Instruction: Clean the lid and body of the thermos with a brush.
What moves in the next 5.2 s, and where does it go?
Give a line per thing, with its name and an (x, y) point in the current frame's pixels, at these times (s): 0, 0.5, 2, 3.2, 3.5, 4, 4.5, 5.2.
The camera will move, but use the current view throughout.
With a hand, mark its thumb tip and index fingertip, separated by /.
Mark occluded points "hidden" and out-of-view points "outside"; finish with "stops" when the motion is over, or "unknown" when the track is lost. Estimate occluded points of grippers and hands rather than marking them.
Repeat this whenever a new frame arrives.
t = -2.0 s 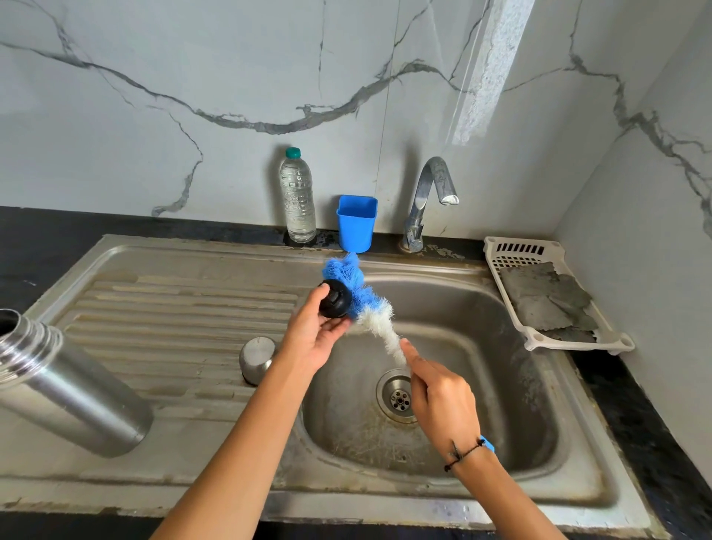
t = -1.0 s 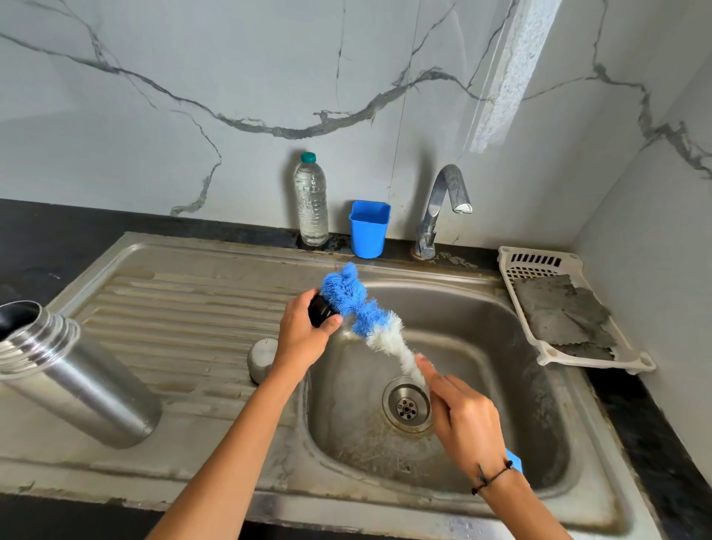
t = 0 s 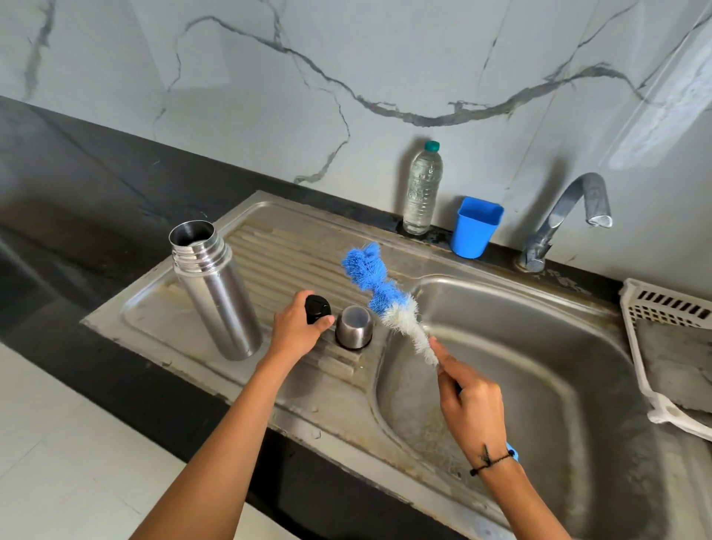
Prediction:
blue and white bottle brush: (407, 323) (406, 326) (497, 202) (465, 349) (432, 334) (424, 318) (423, 313) (497, 301)
steel thermos body: (218, 294) (218, 294) (218, 294) (218, 294) (218, 294) (218, 294) (230, 284) (423, 320)
left hand: (330, 315)/(314, 296) (330, 319)/(305, 290) (436, 261)/(436, 248) (407, 330)/(409, 314) (334, 331)/(333, 317) (252, 305)/(174, 290) (264, 287)/(210, 270) (427, 261)/(446, 298)
right hand: (447, 374)/(431, 338) (445, 379)/(428, 343) (518, 189)/(515, 189) (498, 403)/(482, 368) (467, 384)/(452, 353) (454, 366)/(439, 340) (453, 360)/(439, 331) (518, 347)/(515, 318)

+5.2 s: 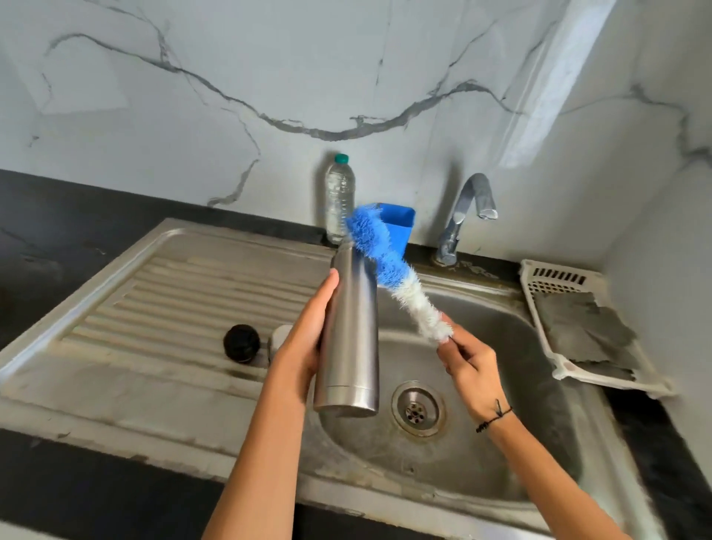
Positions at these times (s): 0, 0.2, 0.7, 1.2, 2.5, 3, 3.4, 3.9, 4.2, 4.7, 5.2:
blue and white bottle brush: (414, 298) (430, 309) (431, 326) (434, 350) (433, 327) (431, 344) (434, 334) (447, 324) (442, 323) (440, 333) (431, 348)
steel thermos body: (350, 328) (354, 336) (344, 359) (351, 373) (358, 337) (365, 335) (371, 334) (378, 332) (369, 331) (357, 328) (352, 329)
left hand: (344, 271)/(370, 303) (348, 288)/(391, 309) (349, 308)/(383, 331) (361, 323)/(398, 341) (366, 294)/(389, 307) unknown
right hand: (438, 338)/(431, 311) (459, 339)/(445, 343) (447, 348)/(442, 352) (462, 371)/(450, 350) (454, 351)/(446, 337) (450, 370)/(439, 364) (452, 366)/(447, 366) (467, 358)/(462, 352) (458, 358)/(456, 351) (457, 362)/(456, 356) (446, 371)/(444, 363)

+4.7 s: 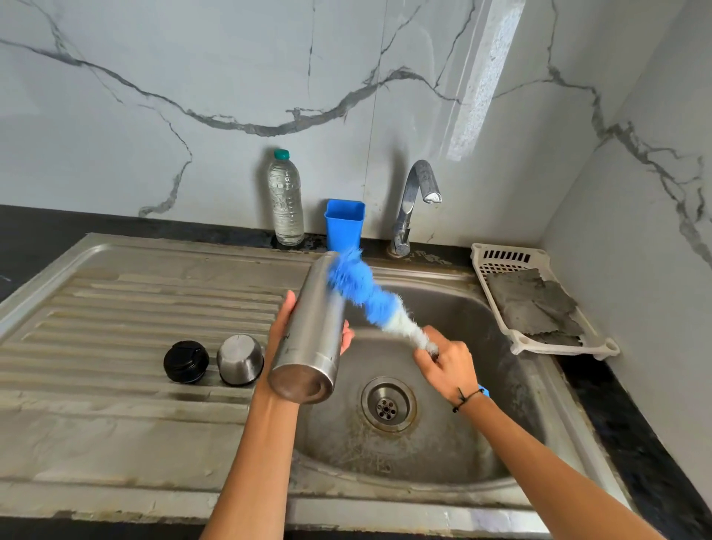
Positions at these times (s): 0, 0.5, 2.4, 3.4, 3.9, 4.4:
blue and white bottle brush: (400, 323) (393, 340) (399, 328) (399, 354) (400, 333) (404, 334)
left hand: (305, 285)/(348, 300) (297, 285)/(349, 293) (315, 295)/(349, 313) (314, 295)/(337, 309) (320, 290)/(347, 303) (311, 293)/(349, 301)
right hand: (419, 349)/(418, 344) (409, 360)/(407, 353) (412, 357)/(406, 353) (409, 372)/(409, 372) (408, 358)/(405, 365) (411, 360)/(414, 369)

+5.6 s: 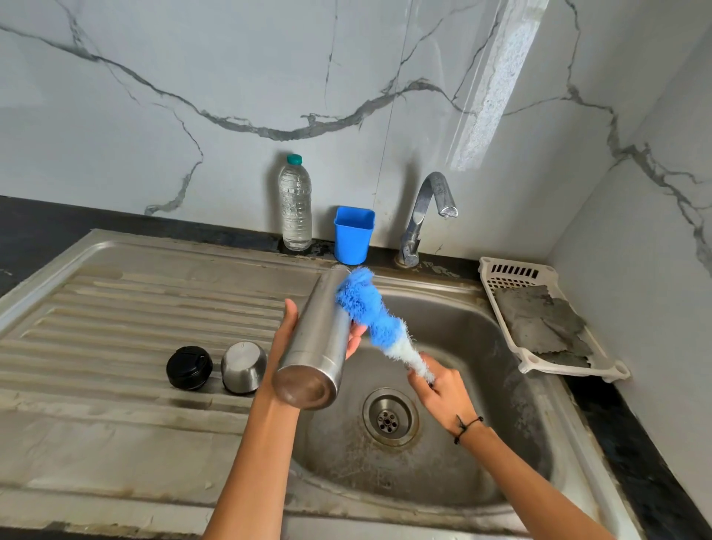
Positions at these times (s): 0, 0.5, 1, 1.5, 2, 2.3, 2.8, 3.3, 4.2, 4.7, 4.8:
blue and white bottle brush: (400, 346) (383, 238) (375, 212) (364, 211) (387, 207) (399, 304) (405, 335) (417, 358) (417, 344) (421, 361) (418, 377)
steel thermos body: (318, 337) (334, 343) (334, 341) (331, 341) (333, 340) (332, 335) (324, 336) (326, 338) (334, 322) (331, 325) (329, 324)
left hand: (316, 295)/(358, 310) (328, 298)/(361, 314) (328, 300)/(360, 313) (327, 300)/(353, 314) (328, 301)/(355, 314) (320, 302)/(346, 313) (309, 306)/(329, 315) (315, 309)/(343, 319) (313, 296)/(354, 301) (326, 311)/(358, 311) (339, 319)/(335, 321)
right hand: (411, 371)/(408, 376) (408, 258)/(403, 236) (393, 206)/(392, 205) (384, 198)/(386, 198) (418, 217)/(410, 216) (425, 329)/(421, 309) (420, 343)/(425, 360) (443, 358)/(427, 358) (434, 361)/(441, 377) (438, 373)/(439, 388) (436, 382)/(441, 395)

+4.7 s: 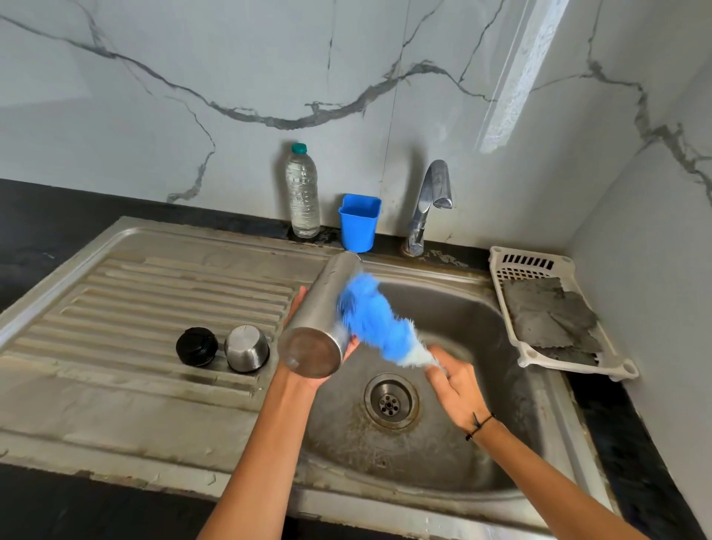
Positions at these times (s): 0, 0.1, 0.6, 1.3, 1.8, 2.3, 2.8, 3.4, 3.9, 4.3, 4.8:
blue and white bottle brush: (411, 351) (406, 367) (406, 348) (402, 367) (412, 373) (398, 367) (401, 365) (414, 358) (417, 362) (423, 349) (411, 375)
steel thermos body: (323, 313) (321, 312) (328, 314) (317, 313) (318, 314) (332, 296) (321, 297) (322, 305) (327, 303) (327, 311) (332, 328)
left hand: (319, 299)/(350, 300) (329, 308)/(330, 309) (317, 290)/(349, 290) (301, 283)/(338, 304) (304, 288)/(345, 297) (319, 274)/(353, 294) (308, 279)/(332, 287) (310, 278)/(333, 290) (317, 279)/(343, 291) (322, 286)/(328, 295) (331, 310)/(352, 324)
right hand: (426, 363)/(426, 378) (423, 372)/(426, 385) (418, 365)/(413, 380) (414, 377)/(414, 389) (419, 381)/(411, 387) (412, 376)/(408, 356) (412, 377)/(411, 355) (420, 373)/(421, 356) (424, 376)/(424, 359) (432, 363)/(430, 348) (422, 381)/(420, 384)

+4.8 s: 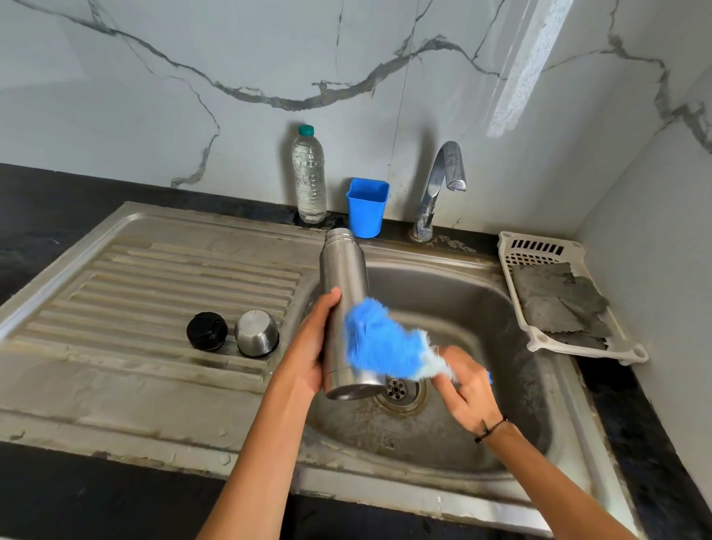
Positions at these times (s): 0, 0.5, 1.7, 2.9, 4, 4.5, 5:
blue and white bottle brush: (423, 359) (414, 291) (416, 366) (415, 308) (415, 341) (416, 385) (415, 387)
steel thermos body: (344, 312) (342, 333) (331, 317) (341, 319) (343, 310) (328, 311) (321, 302)
left hand: (343, 293)/(363, 308) (332, 305)/(366, 323) (322, 292)/(347, 309) (348, 288)/(370, 300) (334, 284)/(361, 294) (328, 283)/(354, 302) (308, 279)/(349, 283)
right hand: (434, 364)/(431, 367) (432, 315)/(434, 321) (429, 366)/(427, 371) (424, 326)/(428, 333) (416, 357)/(419, 364) (413, 396)/(424, 403) (421, 390)/(433, 391)

